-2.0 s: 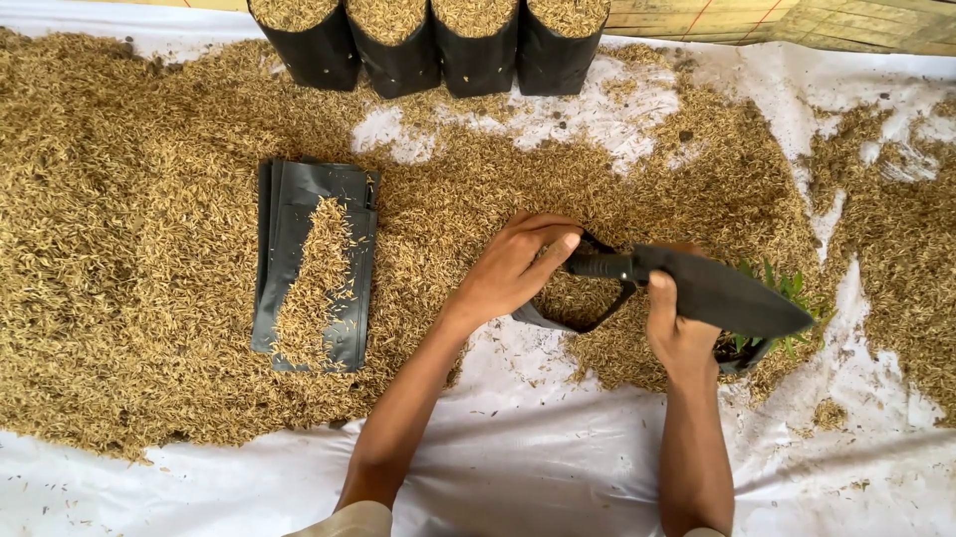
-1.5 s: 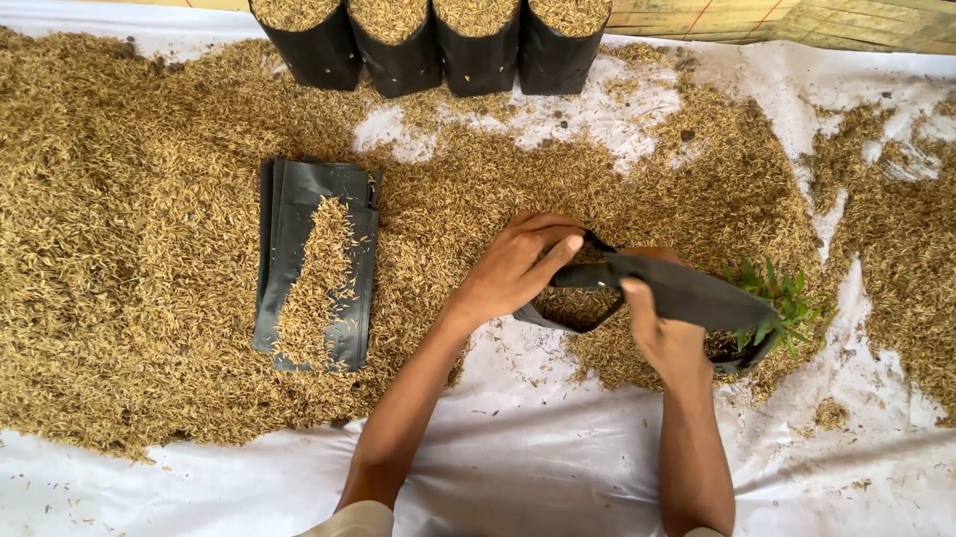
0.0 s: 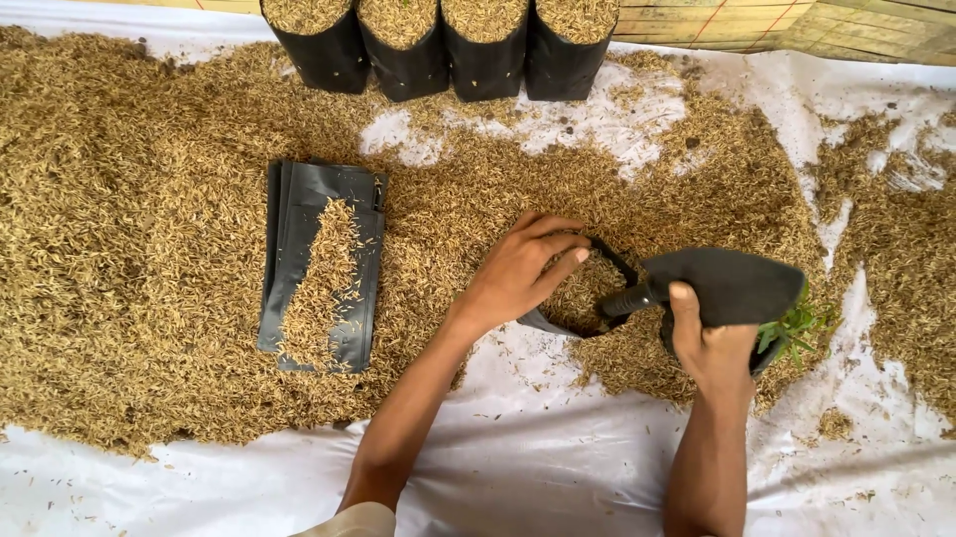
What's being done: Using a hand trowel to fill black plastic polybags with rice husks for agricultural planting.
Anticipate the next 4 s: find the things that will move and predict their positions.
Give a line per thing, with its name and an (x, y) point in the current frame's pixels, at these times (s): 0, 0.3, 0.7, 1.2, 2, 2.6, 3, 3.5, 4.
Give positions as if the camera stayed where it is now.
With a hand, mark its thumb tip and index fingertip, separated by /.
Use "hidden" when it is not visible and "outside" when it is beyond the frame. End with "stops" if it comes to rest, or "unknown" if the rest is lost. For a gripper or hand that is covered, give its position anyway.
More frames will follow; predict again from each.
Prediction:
dark hand trowel: (705, 288) (700, 321) (655, 333) (687, 318) (703, 234) (731, 194) (653, 193) (703, 202) (649, 294)
left hand: (578, 258)/(586, 249) (564, 253)/(572, 220) (551, 248)/(559, 241) (548, 250)/(558, 242) (545, 244)/(556, 240) (547, 241)/(556, 242) (551, 240)/(554, 241) (548, 229)/(547, 238) (550, 230)/(549, 234)
right hand: (669, 275)/(677, 278) (661, 301)/(636, 294) (617, 326)/(610, 318) (646, 305)/(631, 290) (683, 278)/(727, 245) (784, 216)/(743, 187) (667, 204)/(661, 186) (728, 215)/(732, 187) (692, 298)/(679, 278)

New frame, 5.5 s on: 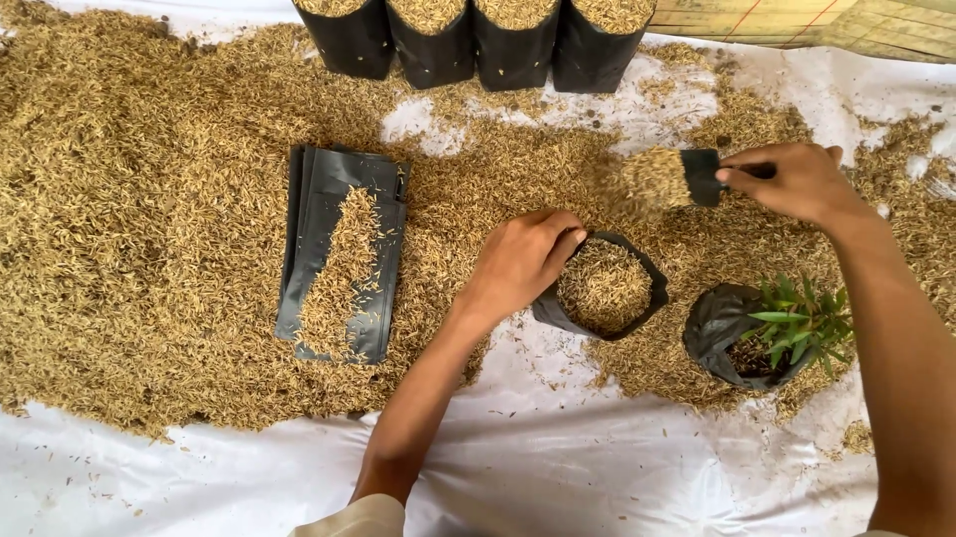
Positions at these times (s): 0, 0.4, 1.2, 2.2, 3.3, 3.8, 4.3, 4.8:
dark hand trowel: (696, 176) (747, 221) (783, 260) (752, 296) (737, 306) (711, 326) (734, 343) (747, 339)
left hand: (580, 233)/(579, 238) (573, 229)/(576, 230) (580, 235)/(584, 235) (606, 263)/(607, 257) (590, 253)/(590, 237) (580, 249)/(589, 243) (593, 253)/(591, 251) (620, 270)/(614, 261)
right hand: (721, 177)/(724, 163) (775, 223)/(767, 204) (820, 265)/(847, 227) (721, 290)/(750, 258) (713, 280)/(697, 287) (683, 301)/(662, 297) (713, 333)/(668, 317) (724, 306)/(710, 285)

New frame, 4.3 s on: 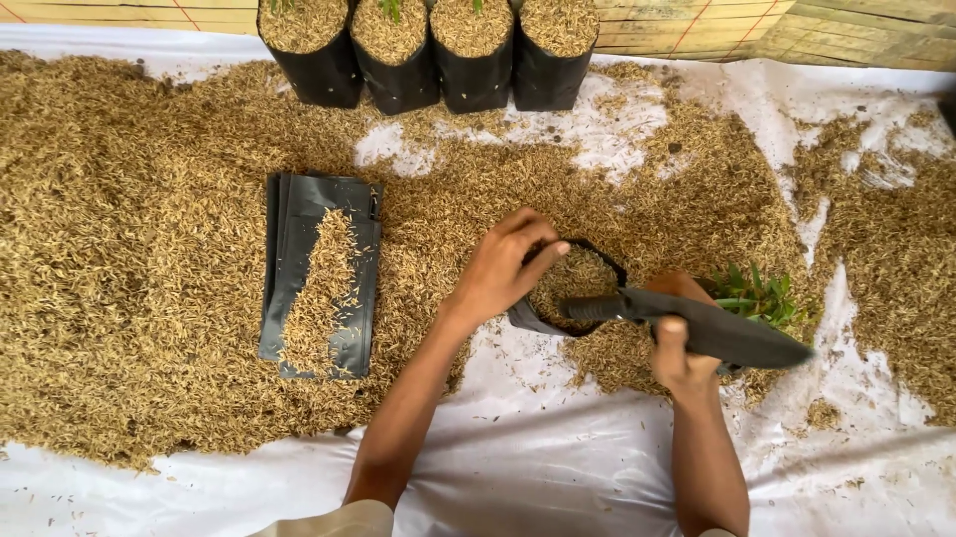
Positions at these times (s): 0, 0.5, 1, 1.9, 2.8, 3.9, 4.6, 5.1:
dark hand trowel: (690, 321) (702, 317) (720, 277) (698, 264) (679, 242) (663, 246) (656, 251) (653, 246)
left hand: (559, 251)/(557, 249) (583, 263)/(579, 257) (573, 258)/(573, 258) (570, 251)/(576, 250) (558, 259)/(565, 218) (579, 331)/(516, 245) stops
right hand: (669, 313)/(631, 304) (678, 289)/(666, 271) (703, 267)/(723, 247) (670, 261)/(678, 233) (672, 239)/(677, 218) (662, 244)/(675, 222) (662, 240)/(665, 229) (652, 241)/(667, 224)

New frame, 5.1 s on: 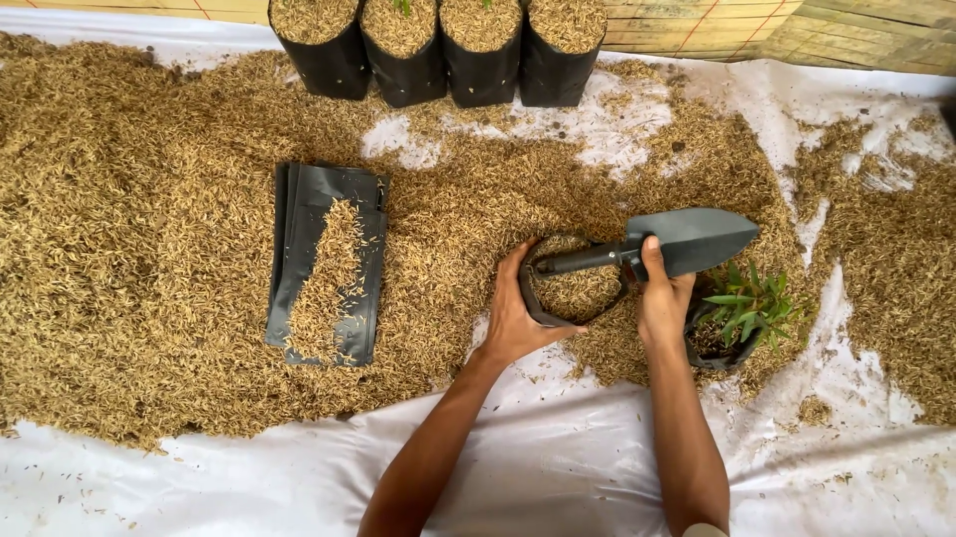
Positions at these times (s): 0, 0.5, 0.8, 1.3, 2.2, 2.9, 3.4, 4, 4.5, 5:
dark hand trowel: (654, 246) (678, 249) (691, 256) (721, 276) (700, 296) (691, 274) (644, 154) (568, 168) (615, 173) (662, 248)
right hand: (653, 241)/(668, 224) (679, 245)/(686, 243) (688, 249)/(698, 229) (703, 265)/(696, 259) (670, 280)/(675, 281) (609, 266)/(634, 236) (709, 187)/(701, 147) (595, 184)/(579, 170) (640, 174)/(644, 160) (700, 249)/(686, 230)

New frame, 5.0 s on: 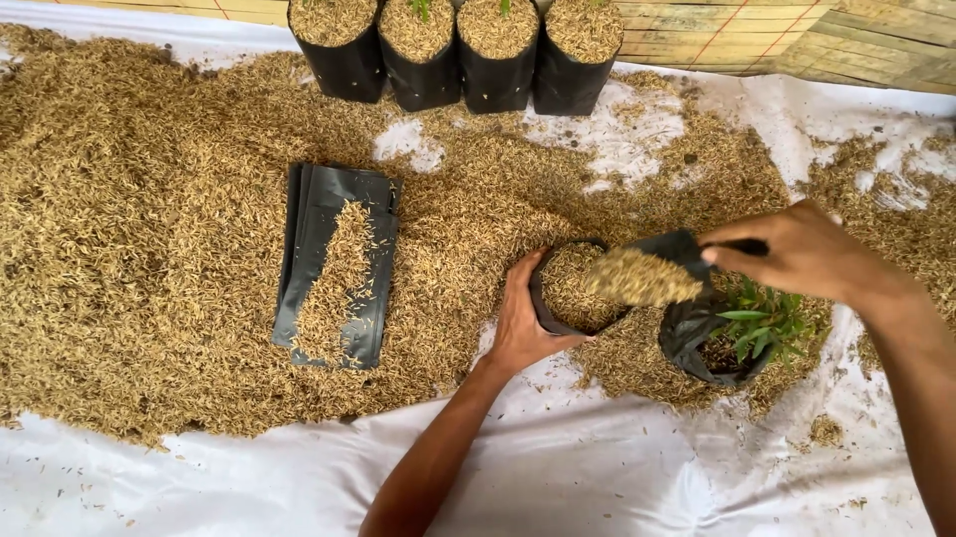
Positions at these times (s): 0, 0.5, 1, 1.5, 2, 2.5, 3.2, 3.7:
dark hand trowel: (675, 261) (720, 257) (620, 138) (609, 150) (610, 141) (670, 165) (672, 198) (562, 123)
right hand: (714, 263)/(700, 244) (757, 257)/(747, 227) (649, 151)/(639, 137) (622, 142)/(631, 139) (645, 158)/(632, 139) (702, 158)/(700, 144) (702, 197)/(695, 185) (631, 158)/(603, 130)

